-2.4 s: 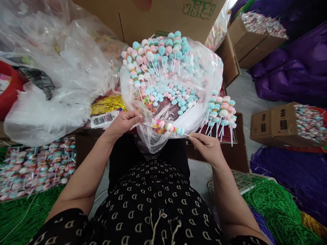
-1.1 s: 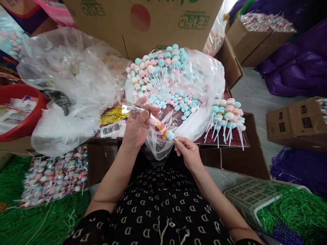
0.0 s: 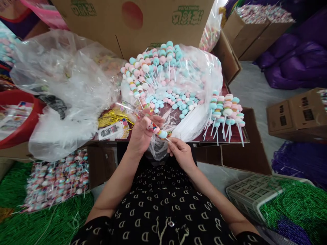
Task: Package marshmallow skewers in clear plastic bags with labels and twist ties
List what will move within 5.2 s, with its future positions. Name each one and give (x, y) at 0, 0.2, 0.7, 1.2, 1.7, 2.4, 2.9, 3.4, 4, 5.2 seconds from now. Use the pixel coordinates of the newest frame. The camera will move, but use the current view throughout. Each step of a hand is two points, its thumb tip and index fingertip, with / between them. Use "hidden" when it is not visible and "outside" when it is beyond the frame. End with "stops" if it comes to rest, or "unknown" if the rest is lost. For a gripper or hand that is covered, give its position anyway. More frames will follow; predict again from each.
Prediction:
pastel marshmallow skewer: (155, 129) (153, 129) (151, 131) (149, 129) (150, 128) (147, 133) (148, 130) (145, 127) (154, 120) (162, 122)
clear bag with printed label: (139, 115) (136, 117) (138, 118) (138, 115) (140, 119) (139, 125) (144, 125) (142, 123) (154, 118) (163, 120)
left hand: (147, 117)/(150, 112) (143, 111)/(145, 116) (146, 115)/(148, 122) (140, 119)/(147, 116) (146, 125)/(150, 118) (144, 121)/(145, 123) (140, 124)/(147, 116) (148, 127)/(155, 127) (158, 130)/(157, 133) (158, 132)/(160, 136)
right hand: (167, 142)/(164, 140) (167, 141)/(165, 139) (164, 144)/(159, 150) (161, 141)/(157, 146) (162, 141)/(158, 146) (159, 144)/(156, 149) (161, 142)/(157, 148) (157, 144)/(152, 146) (165, 134)/(162, 132) (165, 138)/(163, 139)

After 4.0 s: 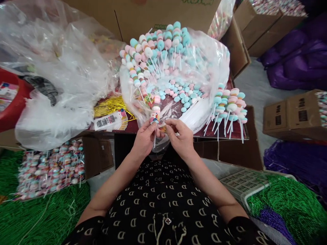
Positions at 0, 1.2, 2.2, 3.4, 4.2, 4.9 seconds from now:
pastel marshmallow skewer: (156, 112) (164, 114) (156, 109) (156, 108) (170, 121) (173, 125)
clear bag with printed label: (156, 109) (164, 112) (155, 107) (156, 107) (170, 121) (173, 125)
left hand: (159, 122)/(158, 126) (159, 124)/(161, 129) (156, 124)/(157, 125) (168, 118)/(169, 116) (173, 132)/(171, 134) (171, 138)/(165, 144)
right hand: (166, 127)/(163, 124) (166, 131)/(164, 132) (160, 133)/(160, 134) (158, 135)/(157, 140) (175, 116)/(178, 99) (180, 110)/(176, 102)

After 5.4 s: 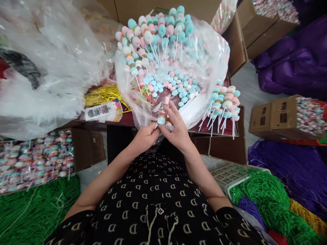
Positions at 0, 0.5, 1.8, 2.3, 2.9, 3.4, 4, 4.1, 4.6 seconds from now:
pastel marshmallow skewer: (164, 112) (164, 107) (146, 120) (141, 117) (138, 117) (144, 103) (146, 102) (146, 104) (147, 105)
clear bag with printed label: (164, 112) (164, 107) (146, 120) (141, 117) (139, 119) (144, 105) (147, 104) stops
left hand: (162, 130)/(158, 135) (163, 124)/(161, 132) (142, 98)/(144, 100) (132, 95)/(133, 95) (129, 91)/(132, 93) (154, 115)/(160, 121) (153, 117)/(158, 119) (151, 114)/(157, 115) (159, 118)/(159, 118)
right hand: (160, 125)/(159, 105) (158, 125)/(157, 114) (147, 127)/(150, 124) (154, 131)/(148, 126) (154, 132)/(151, 130) (153, 129)/(150, 137) (155, 128)/(151, 136) (154, 128)/(151, 136) (152, 129)/(153, 141)

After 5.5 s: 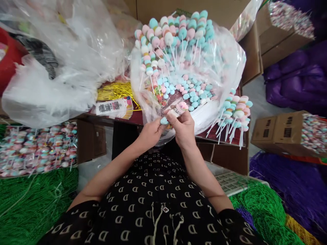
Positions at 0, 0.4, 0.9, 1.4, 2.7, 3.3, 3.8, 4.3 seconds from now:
pastel marshmallow skewer: (174, 113) (164, 110) (106, 95) (113, 96) (132, 93) (136, 93) (140, 92) (150, 102)
clear bag with printed label: (174, 113) (164, 110) (106, 95) (113, 96) (132, 93) (136, 93) (140, 92) (150, 102)
gold twist tie: hidden hidden (138, 109) (139, 102) (134, 107) (129, 109) (139, 109) (143, 116)
left hand: (171, 125)/(164, 128) (159, 122)/(155, 128) (114, 102)/(118, 114) (121, 102)/(123, 113) (129, 98)/(131, 111) unknown
right hand: (168, 115)/(171, 109) (154, 110)/(157, 105) (141, 110)/(142, 111) (141, 102)/(140, 106) (136, 106)/(135, 109) (132, 107)/(130, 105) (141, 109)/(142, 112) (141, 113)/(147, 117)

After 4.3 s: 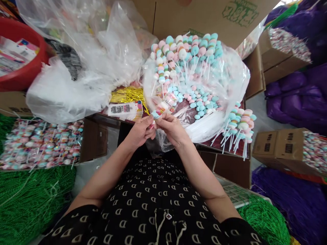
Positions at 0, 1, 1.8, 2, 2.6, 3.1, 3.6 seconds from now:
pastel marshmallow skewer: (163, 108) (167, 103) (160, 98) (161, 100) (157, 101) (158, 103) (162, 103)
clear bag with printed label: (163, 108) (167, 103) (160, 98) (161, 100) (157, 101) (158, 103) (162, 103)
left hand: (155, 112)/(152, 127) (159, 112)/(160, 128) (158, 111)/(153, 123) (159, 114)/(154, 124) (158, 114)/(153, 122) (157, 115)/(152, 121) (161, 114)/(156, 121)
right hand: (154, 118)/(158, 121) (159, 117)/(163, 120) (159, 114)/(156, 117) (158, 112)/(156, 116) (156, 115)/(155, 117) (161, 120)/(155, 113) (160, 118)/(156, 115)

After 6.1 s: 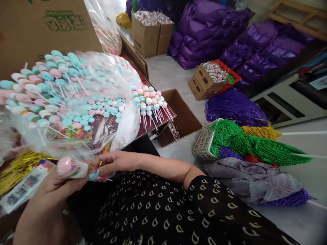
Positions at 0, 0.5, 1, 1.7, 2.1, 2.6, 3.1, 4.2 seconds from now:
pastel marshmallow skewer: (81, 170) (178, 112) hidden hidden hidden hidden hidden hidden
clear bag with printed label: (81, 170) (178, 113) hidden hidden hidden hidden hidden hidden
gold twist tie: (101, 165) (180, 124) hidden hidden hidden hidden hidden hidden
clear bag with printed label: (25, 187) (25, 187) (25, 187) (25, 187) (25, 187) (25, 187) (25, 187) (58, 157)
open brown cardboard box: (176, 119) (176, 119) (176, 119) (178, 131) (173, 142) stops
left hand: (90, 173)/(91, 170) (104, 156)/(106, 143) (84, 161)/(82, 153) (63, 172)/(63, 165) (29, 184)/(30, 176) (49, 172)/(49, 170) (49, 168)/(48, 168) (60, 163)/(57, 162)
right hand: (92, 183)/(95, 172) (175, 124)/(174, 128) (171, 129)/(171, 129) (183, 151)/(186, 148) (180, 150)/(183, 152) (115, 166)/(108, 165) (86, 189)/(76, 194) (55, 154)/(72, 154)

